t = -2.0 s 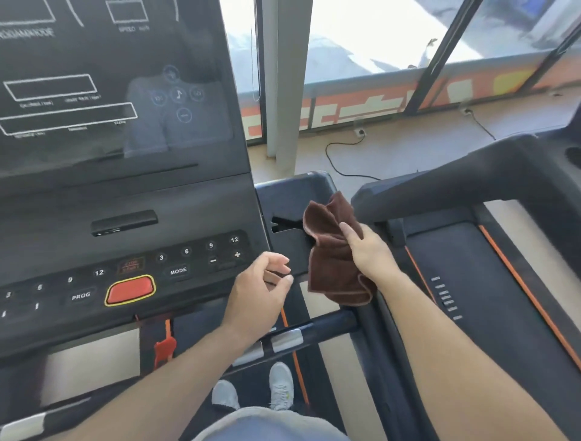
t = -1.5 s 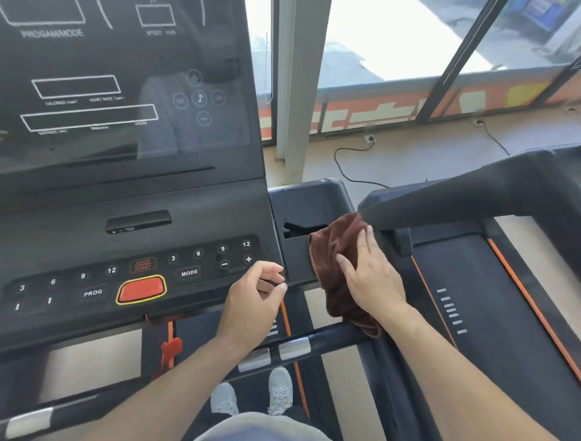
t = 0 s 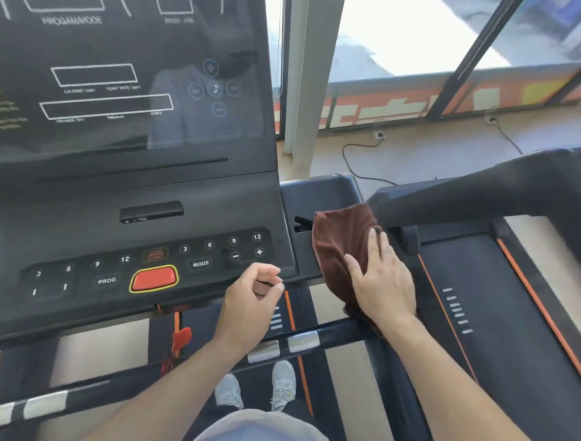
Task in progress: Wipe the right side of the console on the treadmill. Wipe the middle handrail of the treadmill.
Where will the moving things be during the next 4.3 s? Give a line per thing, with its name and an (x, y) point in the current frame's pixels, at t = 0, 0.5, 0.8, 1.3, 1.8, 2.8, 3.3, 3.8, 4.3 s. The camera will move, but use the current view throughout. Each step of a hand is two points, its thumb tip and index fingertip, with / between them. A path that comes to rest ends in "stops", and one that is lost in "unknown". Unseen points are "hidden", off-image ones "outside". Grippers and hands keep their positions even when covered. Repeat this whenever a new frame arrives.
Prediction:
brown towel: (345, 255) (317, 233) (329, 224) (366, 279) (395, 368) (217, 386) (320, 344) (272, 349) (290, 340)
left hand: (280, 284)/(281, 275) (264, 283)/(265, 273) (275, 287)/(278, 283) (327, 302)/(322, 298) (371, 326)/(374, 328) (113, 398)/(111, 395) (192, 394)/(194, 356) (183, 411)/(170, 361) (194, 402)/(171, 362)
right hand: (350, 256)/(373, 232) (294, 220)/(291, 196) (321, 190)/(329, 170) (372, 280)/(386, 250) (403, 366)/(416, 333) (163, 398)/(189, 346) (318, 360)/(321, 322) (212, 388)/(212, 351) (297, 352)/(291, 331)

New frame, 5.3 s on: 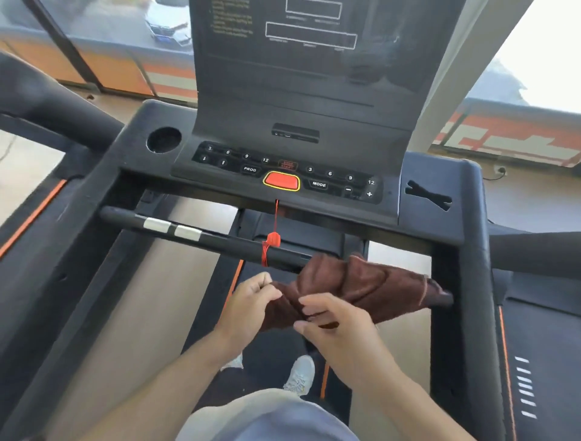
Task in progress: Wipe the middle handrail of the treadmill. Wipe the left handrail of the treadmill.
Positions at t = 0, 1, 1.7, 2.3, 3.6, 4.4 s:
brown towel: (352, 291) (133, 210) (139, 238) (194, 247) (156, 243) (212, 250)
left hand: (280, 291)/(263, 299) (76, 166)/(55, 174) (84, 265)/(80, 252) (149, 283)/(147, 273) (131, 282)/(133, 274) (189, 300)/(189, 295)
right hand: (294, 327)/(298, 292) (154, 201)/(157, 185) (108, 222)/(132, 213) (160, 222)/(191, 242) (114, 226)/(125, 202) (173, 237)/(187, 238)

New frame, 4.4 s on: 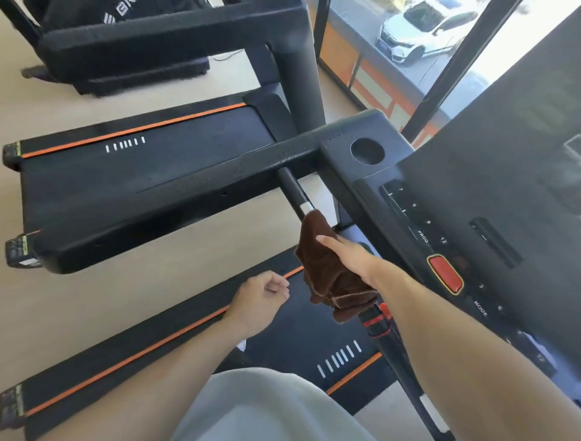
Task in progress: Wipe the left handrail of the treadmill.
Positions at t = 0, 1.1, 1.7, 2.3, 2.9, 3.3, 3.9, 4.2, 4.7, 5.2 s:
brown towel: (330, 268) (327, 281) (187, 283) (54, 208) (107, 231) (121, 221) (288, 152) (237, 172) (85, 240) (170, 193)
left hand: (285, 292)/(288, 288) (304, 253)/(304, 250) (150, 274)/(156, 272) outside outside (28, 212)/(6, 209) (66, 204)/(46, 197) (21, 244)/(9, 241) outside (112, 165)/(112, 164)
right hand: (316, 234)/(317, 239) (344, 271)/(348, 270) (217, 300)/(239, 288) (66, 186)/(68, 154) (52, 264)/(52, 252) (90, 244)/(81, 212) (262, 138)/(271, 149) (187, 175)/(200, 177) (54, 271)/(38, 259) (144, 205)/(147, 187)

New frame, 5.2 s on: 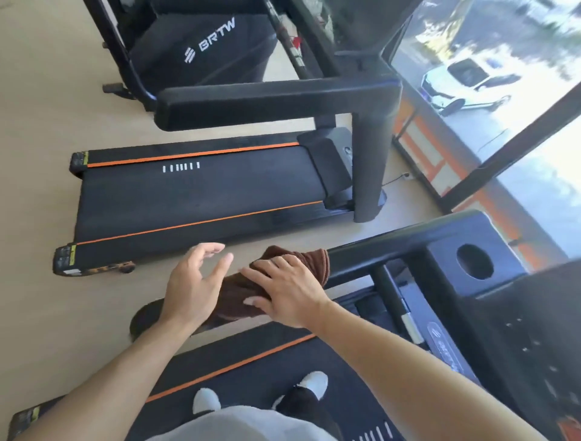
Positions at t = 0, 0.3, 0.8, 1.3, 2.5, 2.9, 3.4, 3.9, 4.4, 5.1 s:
brown towel: (271, 282) (385, 250) (474, 241) (481, 242) (451, 261) (460, 262) (459, 234) (481, 229) (469, 237) (420, 258)
left hand: (228, 255)/(225, 251) (329, 246)/(327, 241) (371, 246)/(370, 240) (403, 238)/(402, 233) (384, 221)/(387, 218) (393, 233)/(399, 231) (409, 231)/(414, 228) (361, 227)/(368, 225) (379, 219)/(386, 217) (422, 227)/(404, 242)
right hand: (247, 297)/(245, 269) (370, 245)/(367, 234) (480, 230)/(491, 217) (467, 273)/(448, 239) (449, 249)/(454, 260) (430, 262)/(448, 250) (452, 214)/(463, 206) (499, 208)/(494, 229) (443, 249)/(446, 223) (430, 272)/(428, 236)

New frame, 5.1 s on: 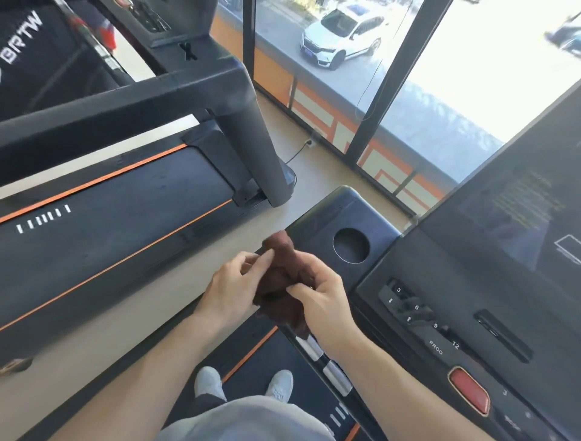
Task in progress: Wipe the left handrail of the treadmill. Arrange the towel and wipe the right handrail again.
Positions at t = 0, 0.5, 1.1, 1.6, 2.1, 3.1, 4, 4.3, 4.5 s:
brown towel: (283, 282) (318, 248) (321, 230) (360, 220) (269, 270) outside outside outside outside
left hand: (272, 250)/(270, 263) (267, 234)/(266, 236) (254, 248)/(252, 245) (227, 267)/(229, 264) (251, 281)/(253, 277) outside outside outside outside
right hand: (297, 294)/(281, 258) (344, 208)/(350, 185) (302, 213)/(306, 205) (367, 208)/(375, 205) (272, 290)/(266, 256) outside outside outside outside

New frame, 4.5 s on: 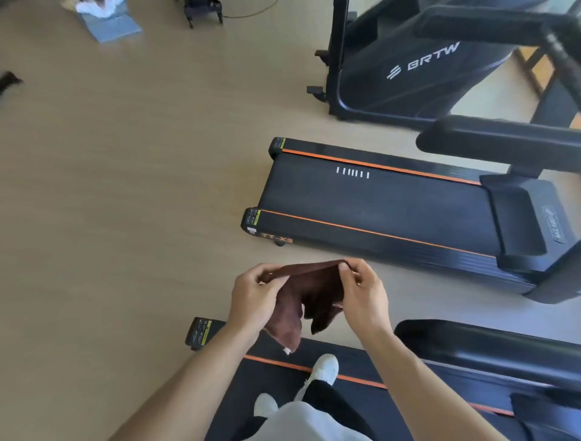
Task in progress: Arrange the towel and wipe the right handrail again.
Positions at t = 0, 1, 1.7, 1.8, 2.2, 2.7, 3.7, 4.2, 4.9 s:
brown towel: (303, 298) (287, 155) (356, 62) (367, 50) (397, 34) (431, 43) (469, 128) (528, 132) outside
left hand: (286, 274)/(289, 270) (254, 172)/(249, 173) (329, 59)/(328, 62) (343, 52)/(340, 54) (385, 24)/(375, 23) (442, 39)/(434, 37) (460, 120)/(463, 124) (508, 125)/(512, 127) (523, 108)/(525, 108)
right hand: (347, 264)/(337, 267) (322, 118)/(320, 115) (396, 47)/(388, 57) (404, 43)/(394, 51) (448, 35)/(444, 36) (452, 45)/(446, 41) (476, 117)/(480, 138) (533, 126)/(564, 148) outside

